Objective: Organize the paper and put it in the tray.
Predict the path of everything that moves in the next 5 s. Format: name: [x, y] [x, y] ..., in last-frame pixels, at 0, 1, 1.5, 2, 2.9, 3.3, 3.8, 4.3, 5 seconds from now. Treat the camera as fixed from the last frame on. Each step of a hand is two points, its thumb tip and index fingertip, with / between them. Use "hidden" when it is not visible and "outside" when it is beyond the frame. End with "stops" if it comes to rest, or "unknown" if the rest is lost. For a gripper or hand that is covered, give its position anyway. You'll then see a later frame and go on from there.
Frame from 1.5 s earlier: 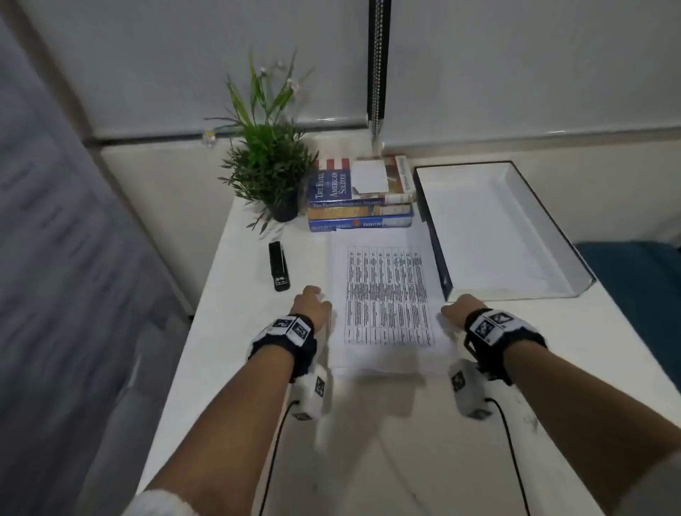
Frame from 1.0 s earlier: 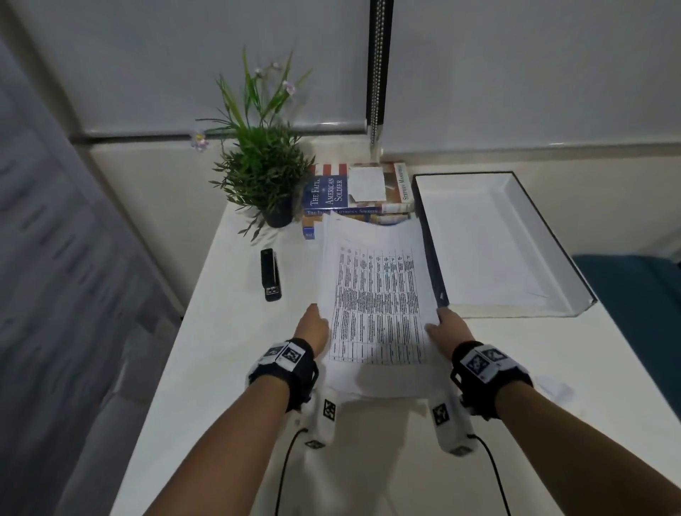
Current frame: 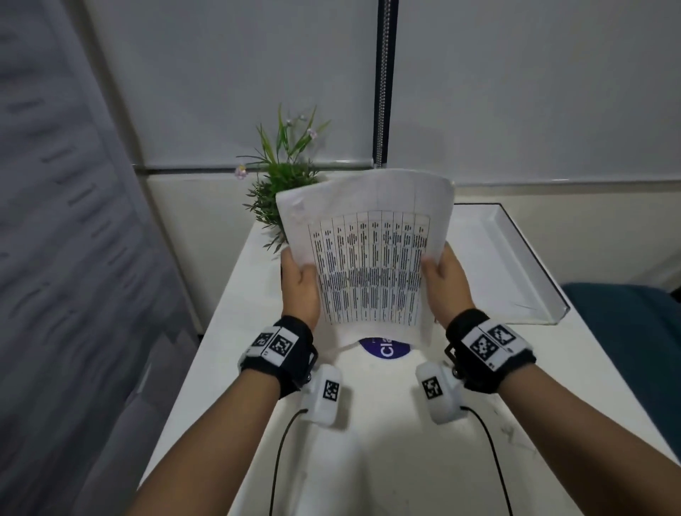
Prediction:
stack of printed papers: [369, 264] [355, 303] [347, 325] [342, 311] [273, 360] [277, 397] [283, 397] [346, 340] [404, 338]
black stapler: [286, 278] [286, 278] [286, 278] [286, 278] [286, 278] [286, 278] [285, 265] [358, 197] [383, 190]
left hand: [307, 266]/[303, 244] [247, 293]/[250, 280] [252, 338]/[254, 325] [259, 347]/[257, 329] [206, 353]/[209, 352] [202, 380]/[206, 382] [207, 376]/[214, 381] [281, 301]/[283, 299] [349, 294]/[357, 296]
right hand: [426, 253]/[418, 237] [444, 260]/[435, 256] [424, 315]/[419, 310] [424, 317]/[419, 320] [314, 335]/[310, 334] [301, 284]/[316, 290] [290, 279]/[301, 264] [338, 201]/[357, 192] [367, 187]/[375, 201]

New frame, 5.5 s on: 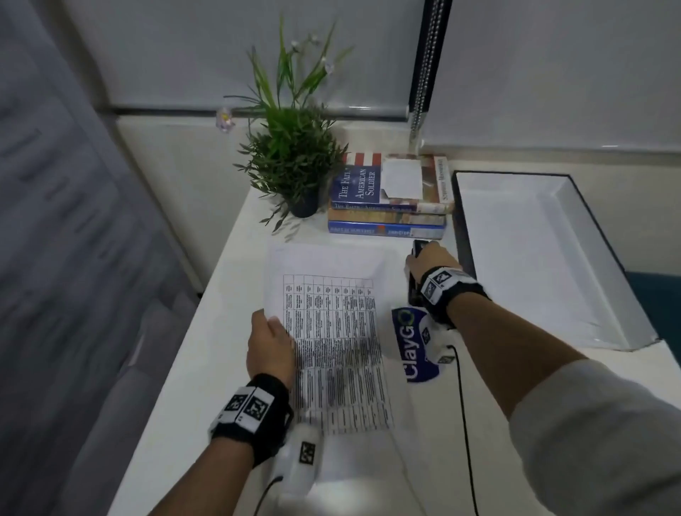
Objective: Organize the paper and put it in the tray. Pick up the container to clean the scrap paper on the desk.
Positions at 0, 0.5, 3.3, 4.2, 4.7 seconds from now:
stack of printed papers: [333, 351] [349, 335] [512, 249] stops
left hand: [269, 315]/[271, 315] [289, 298]/[292, 295] unknown
right hand: [412, 257]/[422, 262] [431, 250]/[432, 246] unknown

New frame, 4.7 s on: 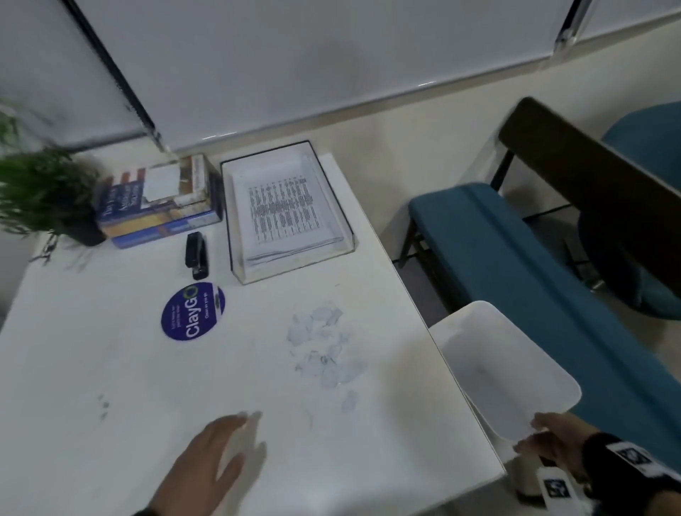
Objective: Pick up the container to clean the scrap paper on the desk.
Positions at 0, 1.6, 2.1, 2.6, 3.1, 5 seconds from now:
white plastic bin: hidden [470, 353] [469, 339] [467, 337] [464, 335] [469, 343]
pile of paper scraps: [325, 349] [323, 320] [440, 342] [391, 297] hidden hidden

